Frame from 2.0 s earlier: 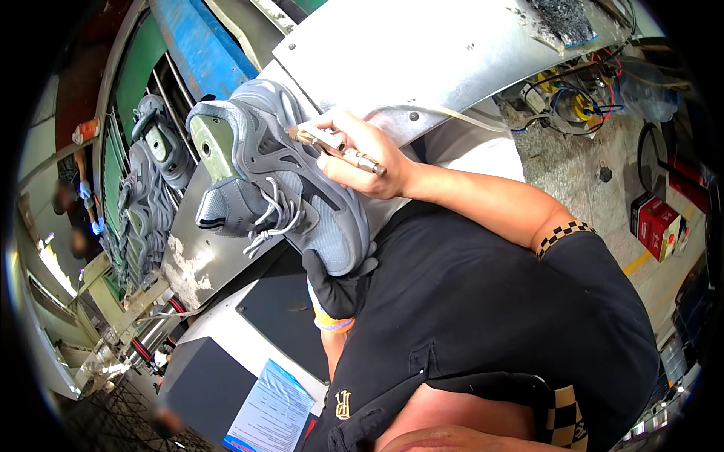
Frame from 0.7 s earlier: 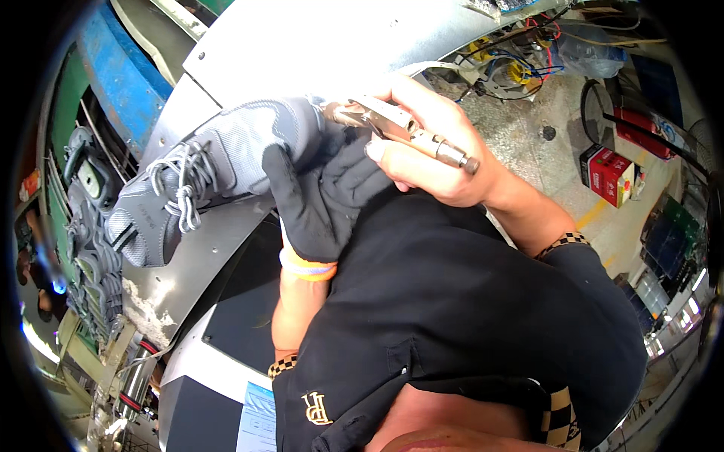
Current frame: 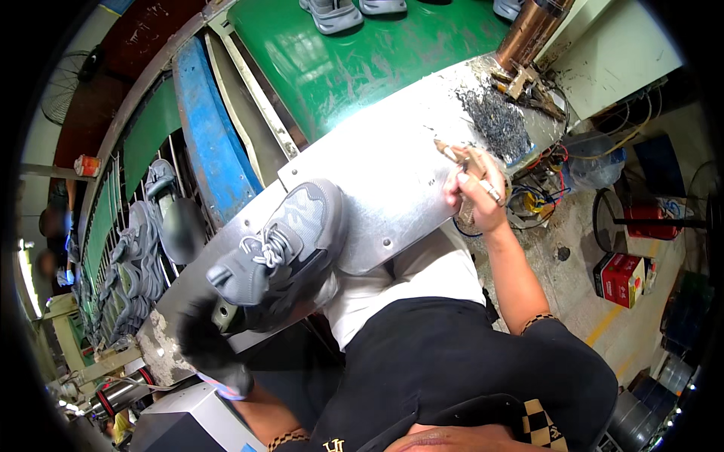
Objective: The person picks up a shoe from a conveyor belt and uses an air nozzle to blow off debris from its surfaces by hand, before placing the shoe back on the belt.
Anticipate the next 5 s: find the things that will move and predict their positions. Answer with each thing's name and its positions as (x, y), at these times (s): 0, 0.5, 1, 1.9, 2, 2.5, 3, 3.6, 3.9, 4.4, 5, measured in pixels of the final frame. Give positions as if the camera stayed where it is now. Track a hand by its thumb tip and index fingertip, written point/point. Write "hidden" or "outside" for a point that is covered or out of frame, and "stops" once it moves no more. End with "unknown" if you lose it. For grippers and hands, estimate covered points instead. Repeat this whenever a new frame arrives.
brass air nozzle: (469, 167) (468, 166) (502, 188) (490, 155) (506, 147) (402, 219) (228, 226) (318, 227) (333, 241) (348, 260) (329, 245)
gray sneaker: (277, 249) (248, 123) (287, 21) (287, 21) (287, 21) (287, 21) (287, 21) hidden hidden hidden hidden
gray sneaker: (172, 215) (172, 215) (172, 215) (114, 259) (137, 272) (223, 291) (230, 265) (226, 236) (232, 231) (240, 243) (236, 265)
left hand: (248, 344)/(236, 294) (225, 157)/(221, 139) (187, 91)/(172, 93) (133, 235)/(88, 252) (157, 272)/(110, 265) (186, 287)/(130, 220) (178, 234)/(147, 181) (146, 205)/(146, 153) (149, 202)/(158, 153) (139, 220)/(161, 176) (207, 286)/(187, 268)
right hand: (463, 175)/(454, 153) (465, 179)/(461, 150) (497, 184)/(495, 152) (478, 145)/(475, 119) (495, 137)/(492, 116) (410, 250)/(391, 208) (235, 248)/(177, 213) (314, 248)/(289, 209) (329, 261)/(308, 225) (348, 277)/(329, 247) (323, 258)/(304, 231)

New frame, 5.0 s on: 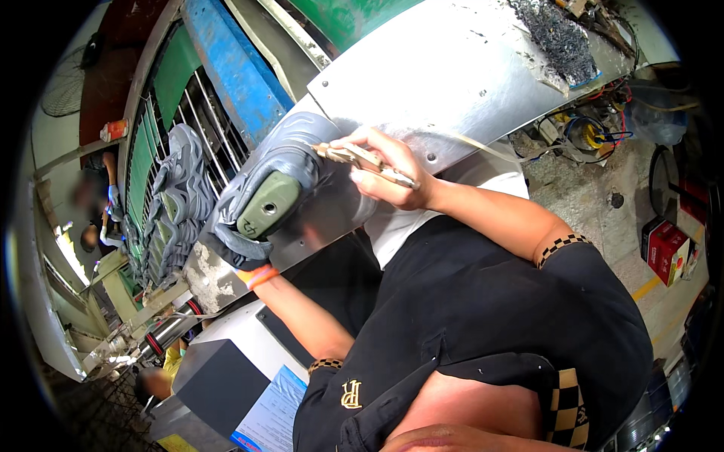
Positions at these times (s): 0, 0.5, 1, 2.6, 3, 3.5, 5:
brass air nozzle: (364, 162) (345, 171) (347, 176) (451, 175) (438, 176) (478, 108) (556, 75)
gray sneaker: (271, 186) (287, 205) (301, 199) (314, 189) (312, 188) outside outside
gray sneaker: (185, 175) (185, 175) (185, 175) (185, 175) (185, 175) (185, 175) (192, 147)
left hand: (240, 213)/(219, 199) (273, 282)/(283, 258) (307, 271)/(326, 248) (357, 190)/(428, 181) (359, 164)/(418, 146) (390, 232)/(385, 171) (189, 153)/(170, 150)
right hand: (357, 176)/(335, 147) (336, 185)/(322, 159) (341, 191)/(327, 165) (433, 195)/(415, 169) (428, 191)/(419, 149) (467, 127)/(457, 95) (545, 72)/(540, 41)

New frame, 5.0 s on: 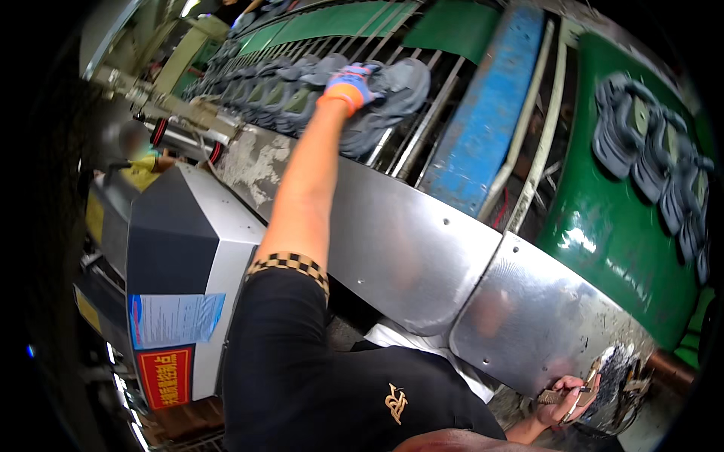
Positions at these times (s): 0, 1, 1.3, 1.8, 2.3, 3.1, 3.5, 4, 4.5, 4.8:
brass air nozzle: (579, 393) (580, 408) (549, 418) (500, 417) (485, 389) (489, 356) (480, 355) (473, 357) (478, 328) (494, 359)
gray sneaker: (382, 102) (402, 273) (358, 397) (357, 413) (399, 422) (457, 379) (458, 345) (448, 326) (441, 316) (442, 316)
left hand: (373, 98)/(365, 72) (492, 340)/(505, 330) (420, 391)/(404, 358) (397, 319)/(403, 227) (429, 274)/(463, 215) (426, 157)/(457, 119) (410, 141)/(441, 112) (394, 149)/(414, 121) (390, 153)/(406, 124) (388, 157)/(406, 129)
right hand: (579, 388)/(599, 370) (587, 399)/(603, 388) (553, 412)/(573, 398) (483, 419)/(513, 384) (460, 382)/(481, 359) (474, 361)/(495, 329) (463, 360)/(483, 331) (456, 365)/(476, 335) (470, 325)/(494, 306) (477, 363)/(490, 330)

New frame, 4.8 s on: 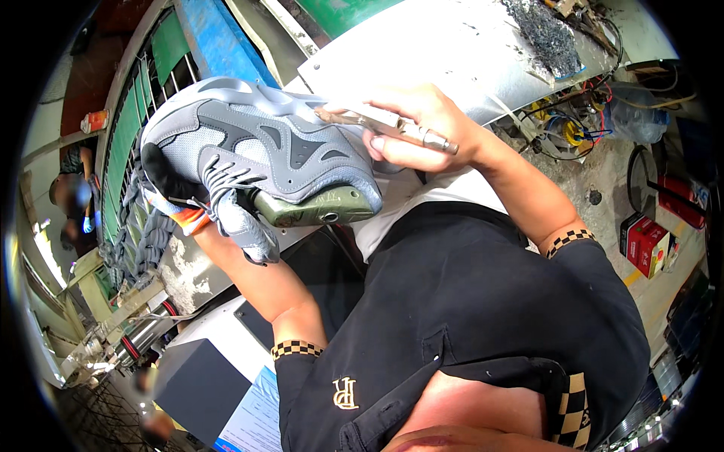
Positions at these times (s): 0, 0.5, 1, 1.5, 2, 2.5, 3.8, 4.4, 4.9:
brass air nozzle: (385, 124) (401, 136) (388, 160) (364, 172) (359, 151) (352, 123) (354, 120) (423, 170) (463, 150)
gray sneaker: (258, 158) (256, 162) (264, 174) (283, 201) (284, 179) (277, 171) (272, 173) (276, 171) (296, 158)
left hand: (156, 152)/(160, 129) (163, 155)/(166, 133) (191, 203)/(193, 191) (282, 280)/(292, 258) (304, 245)/(336, 226) (307, 232)/(338, 215) (301, 234)/(330, 217) (311, 218)/(368, 206) (348, 166)/(420, 157)
right hand: (381, 148)/(334, 114) (397, 153)/(359, 127) (378, 175)/(350, 144) (358, 182)/(333, 147) (350, 167)/(327, 143) (340, 135)/(326, 98) (344, 134)/(347, 148) (417, 187)/(386, 166) (448, 167)/(420, 139)

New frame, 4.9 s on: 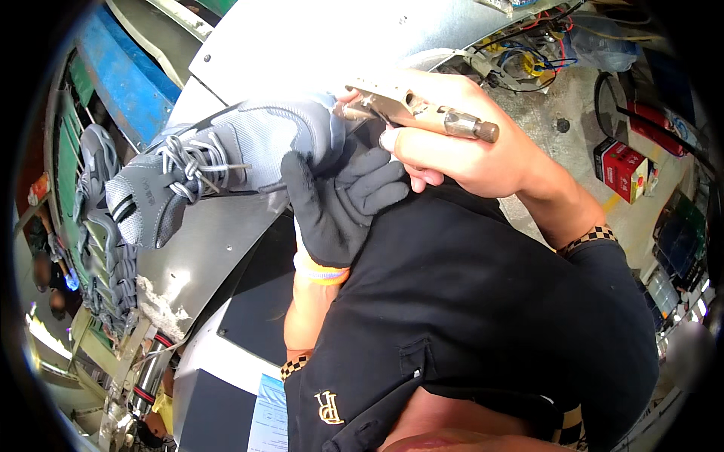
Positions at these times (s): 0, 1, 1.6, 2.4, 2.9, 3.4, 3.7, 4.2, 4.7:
brass air nozzle: (413, 113) outside outside outside outside (497, 141) (93, 384) (284, 99) (342, 128)
gray sneaker: (221, 158) (208, 137) hidden hidden hidden hidden hidden hidden hidden
gray sneaker: (97, 167) (97, 167) (97, 167) (114, 176) (122, 282) (193, 213) (190, 223) (166, 156) (185, 148)
left hand: (272, 162)/(359, 125) (182, 257)/(138, 230) unknown
right hand: (395, 140)/(351, 108) outside (453, 9)/outside outside outside (481, 191)/(394, 40) unknown

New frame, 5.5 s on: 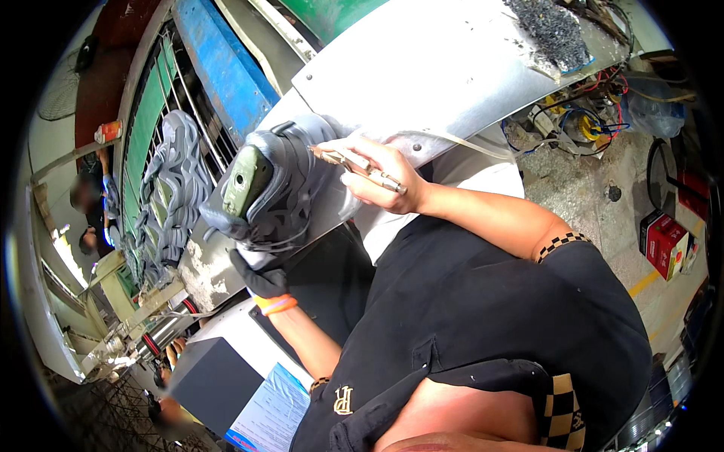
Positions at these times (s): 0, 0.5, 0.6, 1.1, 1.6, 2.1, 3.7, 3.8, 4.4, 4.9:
brass air nozzle: (360, 166) (351, 157) (350, 156) (370, 176) (409, 193) (454, 185) (501, 65) (502, 66) (427, 29) (510, 50)
gray sneaker: (271, 186) (299, 190) (301, 186) (297, 182) (299, 179) (314, 175) (327, 161) (329, 160) (336, 161) outside
left hand: (233, 255)/(237, 234) (310, 265)/(334, 243) (315, 261)/(343, 239) (317, 248)/(351, 229) (322, 237)/(362, 218) (350, 205)/(410, 196) (303, 248)/(262, 210) (302, 250)/(263, 213) (308, 252)/(265, 212) outside
right hand: (352, 181)/(327, 151) (340, 174)/(317, 142) (339, 172)/(315, 141) (360, 191)/(339, 165) (402, 211)/(377, 178) (440, 204)/(414, 175) (486, 71)/(464, 44) (487, 75)/(463, 48) (410, 47)/(425, 70) (504, 54)/(488, 24)

